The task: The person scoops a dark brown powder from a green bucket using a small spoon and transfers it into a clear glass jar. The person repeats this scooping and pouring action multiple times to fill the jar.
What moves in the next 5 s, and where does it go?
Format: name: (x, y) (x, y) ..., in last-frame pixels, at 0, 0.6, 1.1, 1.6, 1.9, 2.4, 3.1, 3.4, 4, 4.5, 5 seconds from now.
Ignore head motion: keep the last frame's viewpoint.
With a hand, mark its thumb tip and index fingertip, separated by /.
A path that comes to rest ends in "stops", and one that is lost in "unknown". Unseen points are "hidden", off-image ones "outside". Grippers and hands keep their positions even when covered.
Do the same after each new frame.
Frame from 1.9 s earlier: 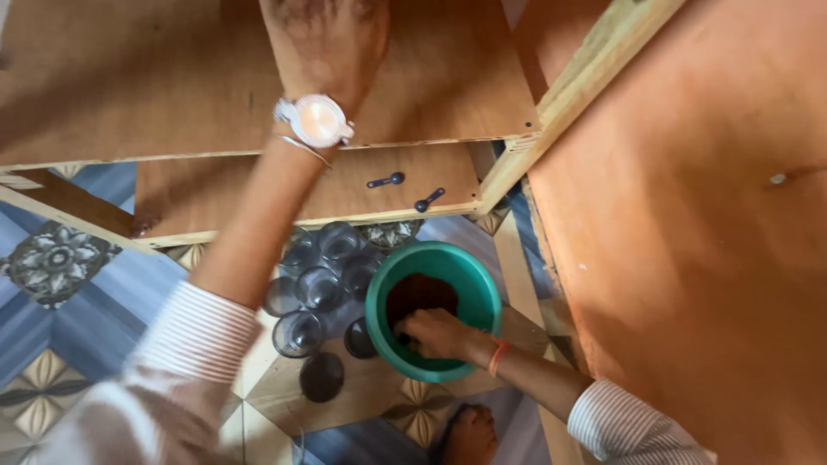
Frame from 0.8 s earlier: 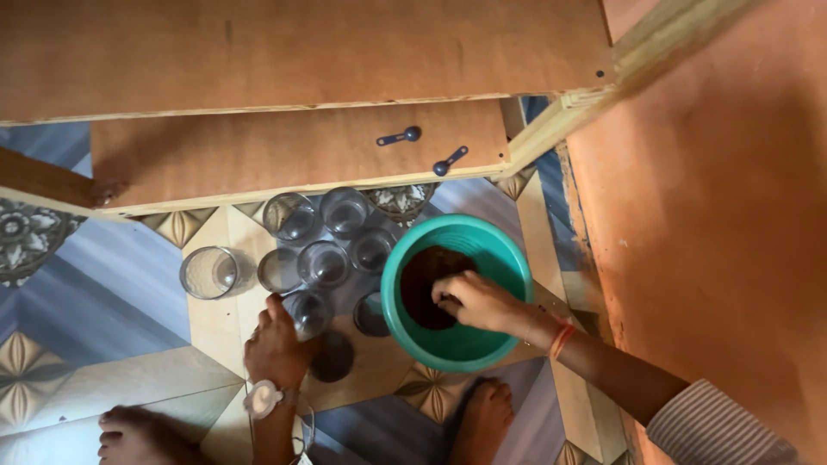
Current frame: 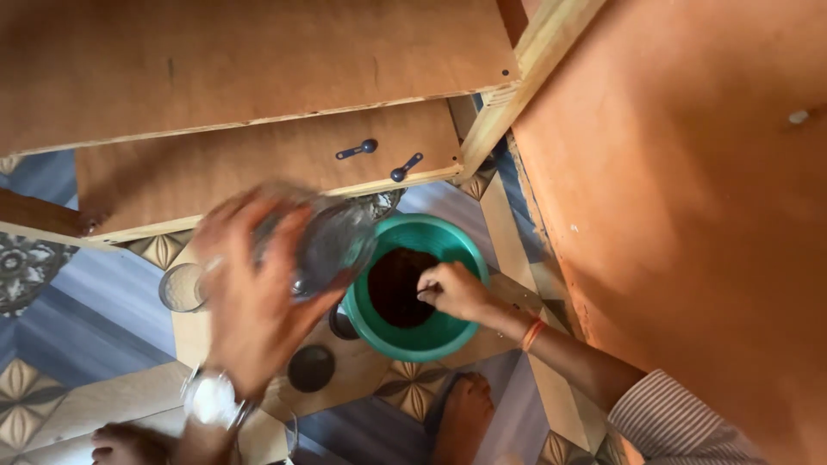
clear glass jar: (317, 245) (365, 231) (419, 233) (427, 170) (317, 239) (310, 280) (300, 264) (311, 265) (311, 267) (347, 280) (345, 277)
small dark measuring spoon: (424, 291) (423, 289) (423, 286) (424, 282) (422, 280) (417, 276) (411, 270) (407, 268) (396, 263) (384, 300) (424, 248)
left hand: (342, 288)/(304, 211) (366, 261)/(407, 229) (420, 268)/(442, 247) (439, 215)/(411, 130) (363, 250)/(287, 213) (352, 288)/(281, 269) (328, 288)/(265, 243) (339, 290)/(284, 241) (336, 297)/(296, 243) (370, 313)/(330, 248) (370, 309)/(322, 248)
right hand: (420, 295)/(418, 289) (424, 295)/(423, 288) (423, 285)/(415, 269) (424, 286)/(422, 280) (409, 277)/(411, 270) (398, 280)/(399, 273) (409, 268)/(411, 269) (390, 282)/(392, 285) (417, 263)/(416, 267) (402, 313)/(408, 306) (445, 263)/(443, 264)

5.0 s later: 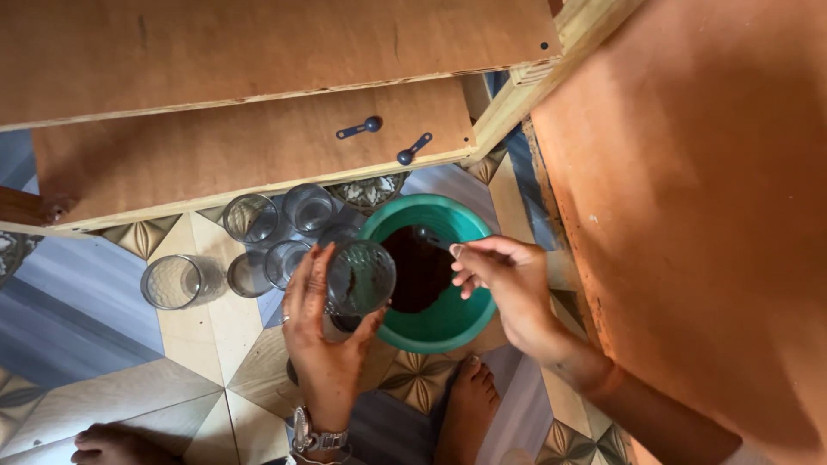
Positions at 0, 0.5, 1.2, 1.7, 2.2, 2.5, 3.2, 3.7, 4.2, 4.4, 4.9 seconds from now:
small dark measuring spoon: (435, 242) (416, 265) (396, 290) (429, 251) (442, 253) (441, 254) (443, 259) (437, 262) (416, 271) (456, 256) (420, 277)
right hand: (458, 258)/(455, 259) (408, 274)/(409, 275) (408, 284)/(407, 283) (464, 260)/(454, 261) (473, 269)/(467, 266) (472, 272)/(465, 269) (474, 274)/(467, 272) (474, 284)/(466, 283) (439, 299)/(446, 287) (466, 272)/(470, 265) (419, 278)/(416, 269)

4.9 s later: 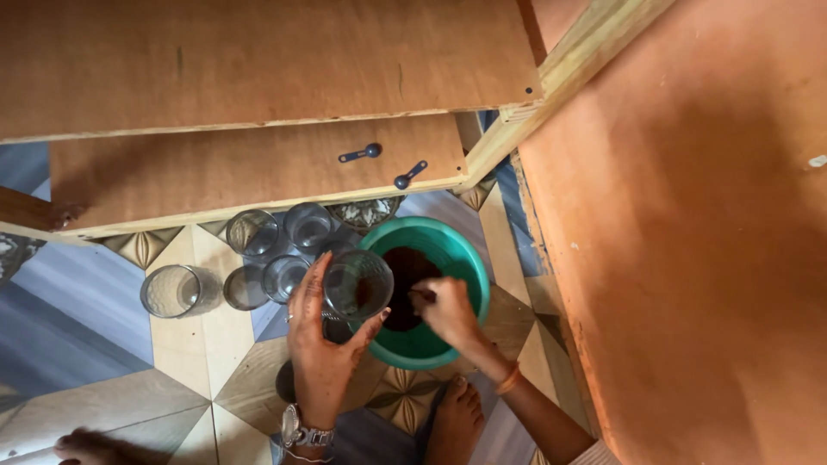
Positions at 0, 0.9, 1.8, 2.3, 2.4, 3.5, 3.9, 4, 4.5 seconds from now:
small dark measuring spoon: (417, 293) (412, 288) (435, 256) (449, 247) (450, 245) (423, 257) (409, 281) (411, 281) (416, 279)
right hand: (417, 295)/(414, 286) (428, 287)/(421, 286) (464, 262)/(457, 261) (479, 257)/(472, 254) (479, 257)/(473, 253) (439, 286)/(437, 274) (413, 279)/(410, 278) (417, 276)/(416, 273) (396, 302)/(394, 297)

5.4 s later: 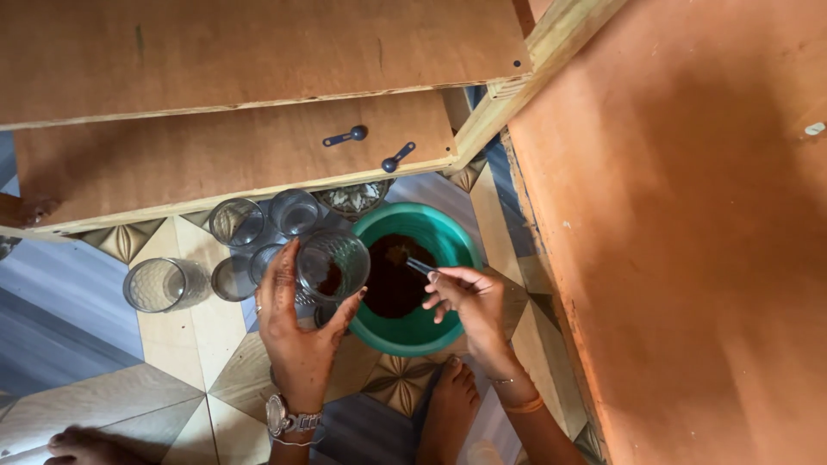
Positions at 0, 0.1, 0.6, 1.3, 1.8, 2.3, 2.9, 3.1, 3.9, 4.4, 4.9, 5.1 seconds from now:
clear glass jar: (331, 267) (331, 268) (336, 269) (340, 269) (341, 268) (341, 268) (347, 269) (352, 272) (344, 271) stops
small dark measuring spoon: (415, 264) (419, 263) (412, 269) (419, 277) (409, 273) (400, 269) (405, 268) (375, 292) (399, 262) (389, 251) (392, 243) (396, 244)
left hand: (358, 294)/(296, 241) (358, 294)/(296, 240) (362, 297)/(302, 242) (363, 299)/(305, 242) (363, 297)/(305, 240) (364, 297)/(306, 240) (368, 300)/(313, 242) (369, 302)/(316, 245) (365, 300)/(309, 243) stops
right hand: (436, 276)/(432, 271) (439, 276)/(435, 273) (435, 300)/(433, 284) (411, 278)/(409, 276) (394, 290)/(391, 281) (413, 274)/(410, 273) (431, 293)/(432, 279) (397, 317)/(399, 301) (403, 261)/(400, 265) (394, 250)/(394, 254) (405, 242)/(408, 248) (412, 245)/(415, 250)

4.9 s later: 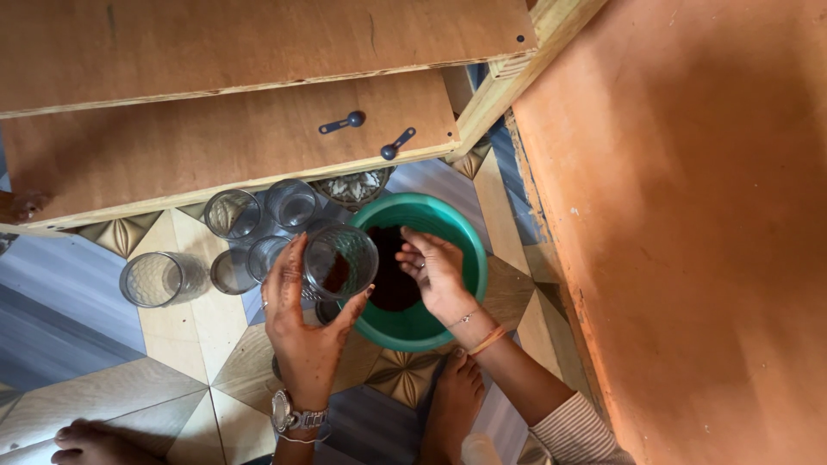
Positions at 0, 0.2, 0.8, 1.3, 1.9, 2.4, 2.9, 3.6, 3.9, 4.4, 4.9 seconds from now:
small dark measuring spoon: (394, 234) (398, 235) (372, 284) (401, 252) hidden hidden hidden (416, 236) hidden hidden hidden
left hand: (366, 293)/(303, 235) (363, 292)/(299, 235) (367, 298)/(310, 239) (364, 292)/(302, 236) (365, 291)/(302, 234) (365, 289)/(301, 234) (369, 290)/(307, 236) (368, 291)/(304, 239) (369, 292)/(305, 238) (368, 290)/(304, 237) (375, 277)/(317, 252)
right hand: (407, 232)/(411, 239) (415, 235)/(419, 240) (392, 310)/(398, 301) (408, 254)/(414, 248) (395, 268)/(394, 259) (387, 282)/(384, 276) (383, 274)/(384, 266) (421, 252)/(414, 251) (416, 266)/(412, 260) (421, 255)/(417, 240) (419, 249)/(407, 241)

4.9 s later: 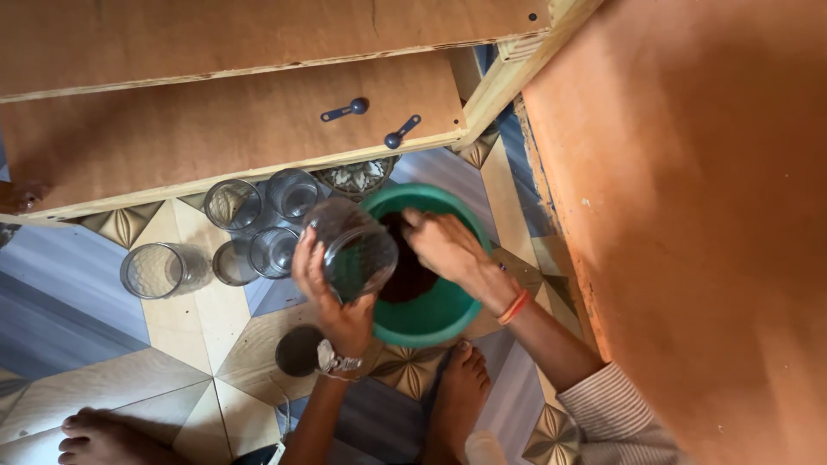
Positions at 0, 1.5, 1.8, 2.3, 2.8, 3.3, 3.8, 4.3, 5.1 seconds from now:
clear glass jar: (351, 249) (354, 235) (336, 239) (337, 237) (316, 233) (324, 238) (319, 236) stops
left hand: (378, 269)/(320, 243) (392, 265)/(317, 213) (376, 264)/(296, 218) (367, 267)/(302, 218) (350, 262)/(278, 216) (354, 265)/(288, 219) (351, 263)/(279, 220) stops
right hand: (423, 242)/(411, 233) (419, 247)/(414, 236) (431, 236)/(427, 226) (391, 259)/(386, 258) (401, 257)/(396, 254) (377, 261)/(379, 249) (390, 257)/(386, 257) (399, 253)/(395, 242) (408, 245)/(402, 236)

